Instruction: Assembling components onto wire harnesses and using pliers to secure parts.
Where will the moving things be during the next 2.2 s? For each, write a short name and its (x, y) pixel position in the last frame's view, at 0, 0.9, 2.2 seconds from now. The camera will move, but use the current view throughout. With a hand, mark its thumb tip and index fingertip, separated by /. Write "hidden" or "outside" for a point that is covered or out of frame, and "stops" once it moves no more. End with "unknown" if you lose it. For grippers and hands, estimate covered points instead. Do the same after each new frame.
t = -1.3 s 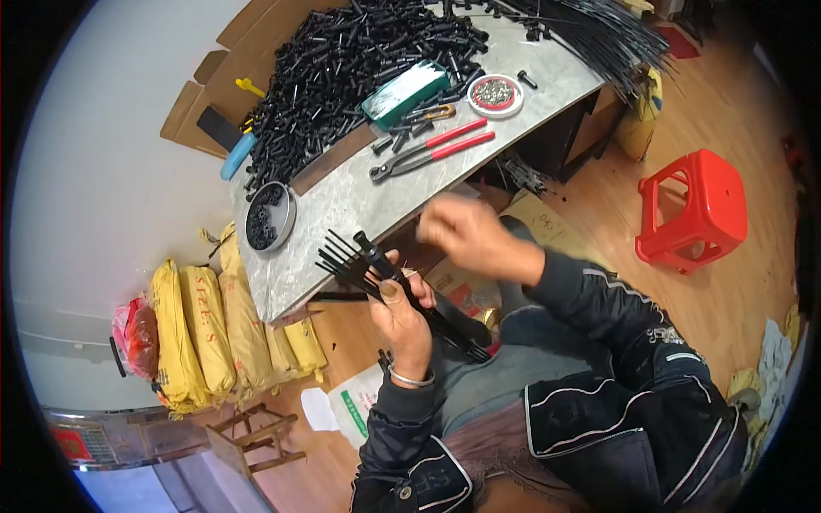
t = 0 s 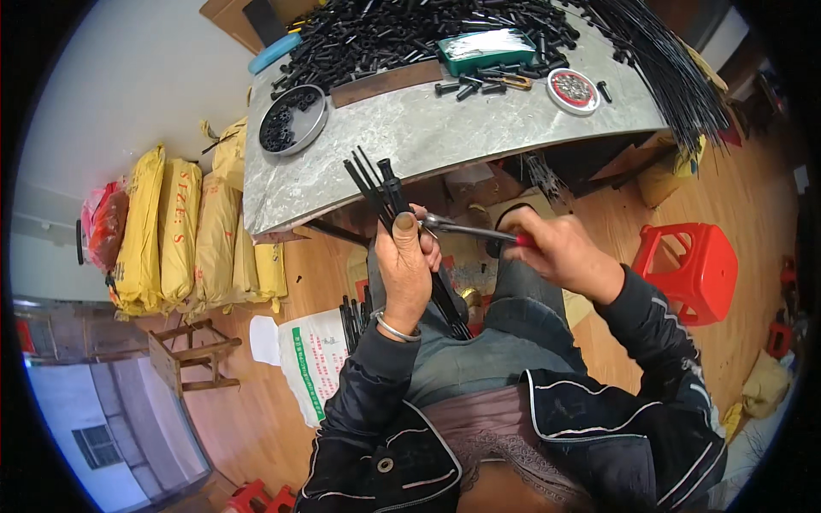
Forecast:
red-handled pliers: (488, 233) (516, 307) (502, 291)
bundle of black rods with plastic fitting: (413, 250) (415, 274) (419, 259)
left hand: (401, 211)/(424, 215) (380, 240)/(410, 236) (395, 241)/(441, 239)
right hand: (520, 257)/(518, 237) (507, 315)/(516, 328) (500, 315)/(515, 333)

